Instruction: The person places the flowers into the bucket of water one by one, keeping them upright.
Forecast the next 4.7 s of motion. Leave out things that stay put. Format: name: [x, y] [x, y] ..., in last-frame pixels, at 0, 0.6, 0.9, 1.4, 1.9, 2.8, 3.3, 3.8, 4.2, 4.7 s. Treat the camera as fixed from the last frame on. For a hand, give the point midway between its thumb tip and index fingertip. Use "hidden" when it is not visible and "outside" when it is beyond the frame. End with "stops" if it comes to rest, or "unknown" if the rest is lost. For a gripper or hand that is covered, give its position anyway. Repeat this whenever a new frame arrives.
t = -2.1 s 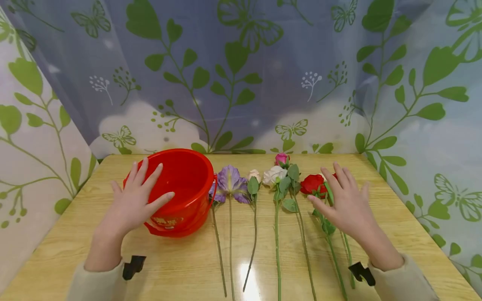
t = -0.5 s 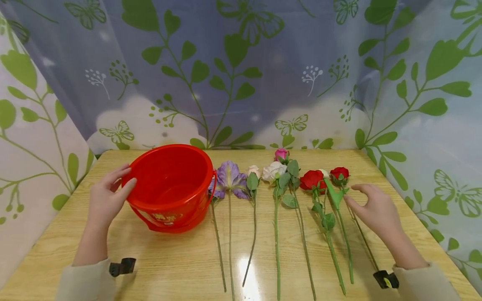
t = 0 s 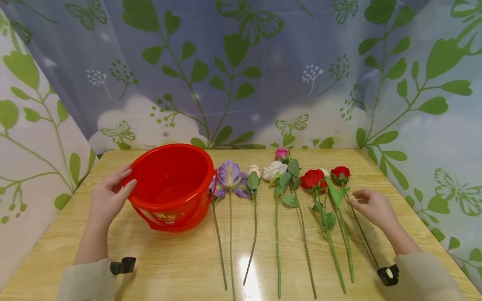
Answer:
small red rose with bare stem: [353, 212] [353, 212] [353, 212] [352, 211] [352, 211] [361, 193] [355, 179] [329, 168] [304, 161] [282, 159]
right hand: [344, 195] [345, 201] [346, 202] [346, 202] [344, 203] [351, 187] [349, 176] [324, 168] [299, 162] [280, 158]

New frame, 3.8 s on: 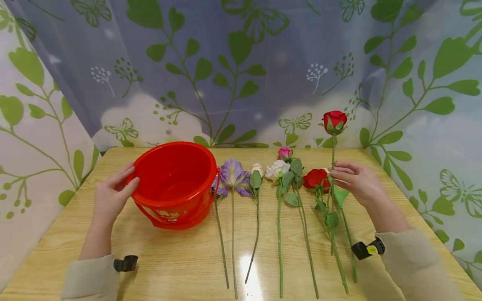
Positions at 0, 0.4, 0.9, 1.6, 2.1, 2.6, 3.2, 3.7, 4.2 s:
small red rose with bare stem: [333, 167] [308, 160] [285, 158] [264, 151] [245, 139] [239, 114] [226, 121] [210, 140] [209, 141]
right hand: [327, 168] [303, 161] [283, 157] [264, 153] [245, 142] [240, 116] [223, 127] [208, 144] [207, 146]

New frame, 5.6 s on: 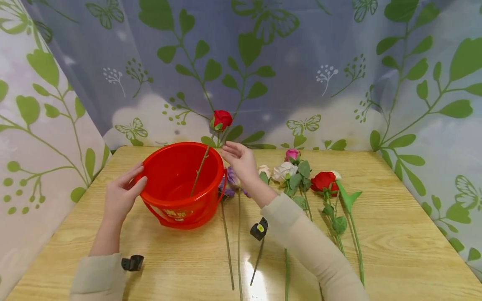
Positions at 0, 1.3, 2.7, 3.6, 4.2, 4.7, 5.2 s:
white tulip: [350, 214] [350, 214] [350, 214] [350, 214] [350, 215] [354, 210] [357, 197]
right hand: [225, 148] [286, 179] [348, 199] [348, 215] [344, 215] [347, 211] [349, 198]

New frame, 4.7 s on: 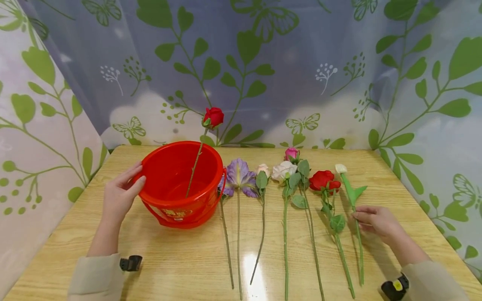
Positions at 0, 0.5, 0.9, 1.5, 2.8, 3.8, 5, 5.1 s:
white tulip: [354, 209] [357, 196] [344, 182] [310, 154] [247, 118] [217, 137] [211, 149] [211, 149]
right hand: [346, 210] [349, 197] [337, 187] [302, 160] [236, 131] [211, 154] [208, 159] [208, 159]

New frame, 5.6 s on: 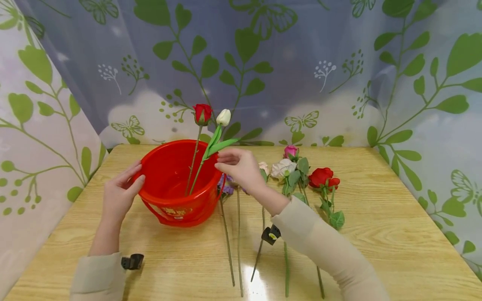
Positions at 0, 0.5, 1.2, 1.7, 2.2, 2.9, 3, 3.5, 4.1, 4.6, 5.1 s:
large red rose with leafy stem: [332, 217] [332, 217] [332, 217] [332, 217] [332, 217] [332, 217] [332, 217] [332, 217] [331, 218] [333, 217] [334, 205]
right hand: [218, 160] [249, 167] [294, 185] [320, 200] [341, 210] [338, 229] [337, 232] [333, 238] [331, 239] [333, 237] [331, 229]

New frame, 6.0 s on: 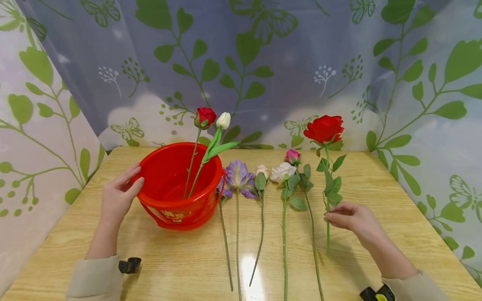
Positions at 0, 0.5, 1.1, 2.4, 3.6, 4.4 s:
large red rose with leafy stem: [329, 176] [306, 161] [283, 136] [228, 96] [189, 133] [184, 153]
right hand: [322, 211] [299, 199] [276, 176] [216, 140] [193, 165] [192, 167]

